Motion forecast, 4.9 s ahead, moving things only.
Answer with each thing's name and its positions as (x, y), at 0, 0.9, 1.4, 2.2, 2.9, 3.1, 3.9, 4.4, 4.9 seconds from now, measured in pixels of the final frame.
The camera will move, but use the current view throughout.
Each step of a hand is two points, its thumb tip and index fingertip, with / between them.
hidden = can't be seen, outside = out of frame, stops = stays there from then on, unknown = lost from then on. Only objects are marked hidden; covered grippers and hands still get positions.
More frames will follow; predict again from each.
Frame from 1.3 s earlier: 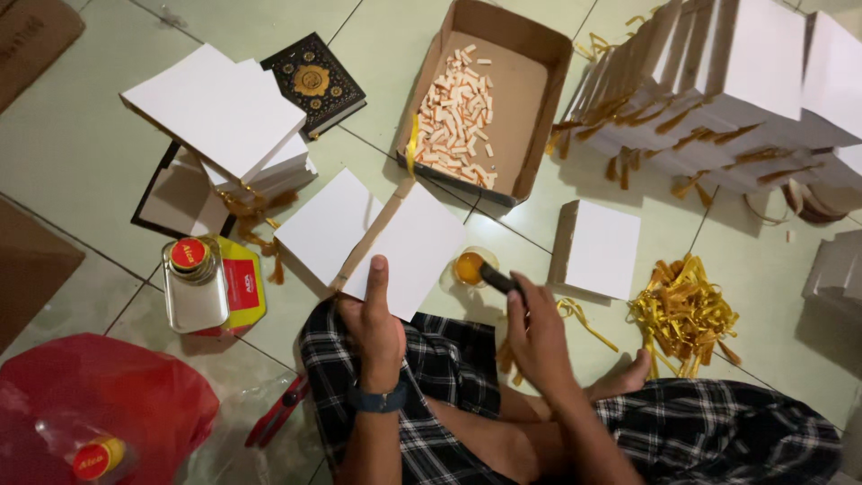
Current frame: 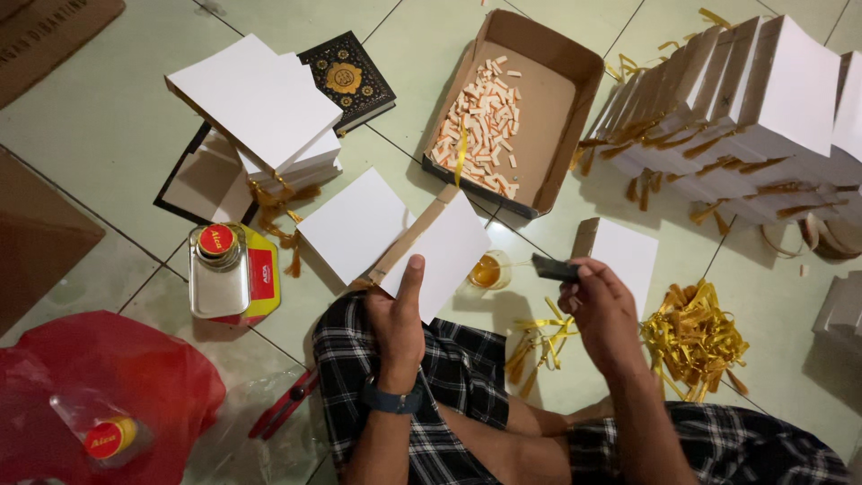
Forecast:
white book block with gold tassel: (434, 252) (454, 250) (490, 272) (495, 276) (494, 293) (501, 286) (497, 276) (491, 281) (489, 276)
flat black glue spreader: (559, 269) (665, 253) (533, 285) (535, 284) (574, 249) (565, 272) (481, 341) (473, 359) (521, 301)
left hand: (421, 257)/(394, 240) (455, 275)/(443, 250) (495, 291)/(482, 261) (493, 302)/(485, 278) (491, 318)/(484, 289) (497, 315)/(488, 286) (472, 317)/(483, 285) stops
right hand: (583, 272)/(572, 263) (699, 249)/(678, 232) (566, 278)/(551, 264) (552, 299)/(549, 273) (590, 254)/(589, 232) (592, 288)/(582, 268) (480, 434)/(431, 404) (492, 408)/(483, 378) (536, 324)/(532, 309)

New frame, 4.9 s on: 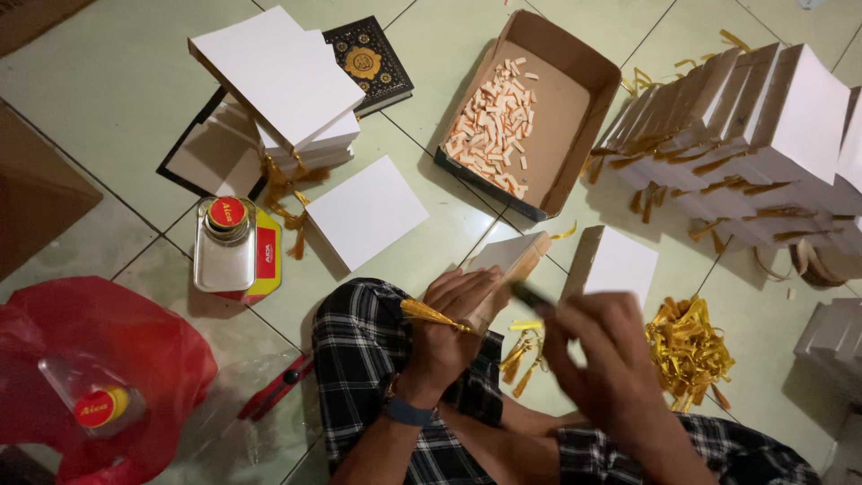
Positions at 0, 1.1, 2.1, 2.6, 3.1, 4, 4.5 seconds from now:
white book block with gold tassel: (506, 273) (511, 283) (490, 276) (438, 255) (439, 256) (479, 273) (496, 286)
flat black glue spreader: (536, 300) (551, 293) (626, 240) (510, 271) (509, 268) (585, 262) (585, 254)
left hand: (486, 306)/(496, 278) (476, 312)/(496, 286) (485, 304)/(470, 275) (447, 284)/(423, 259) (447, 281)/(426, 259) (476, 303)/(463, 270) (493, 314)/(486, 287)
right hand: (548, 324)/(548, 309) (572, 300)/(567, 289) (668, 249)/(685, 226) (510, 275)/(509, 265) (507, 274)/(508, 263) (616, 261)/(611, 251) (599, 259)/(599, 245)

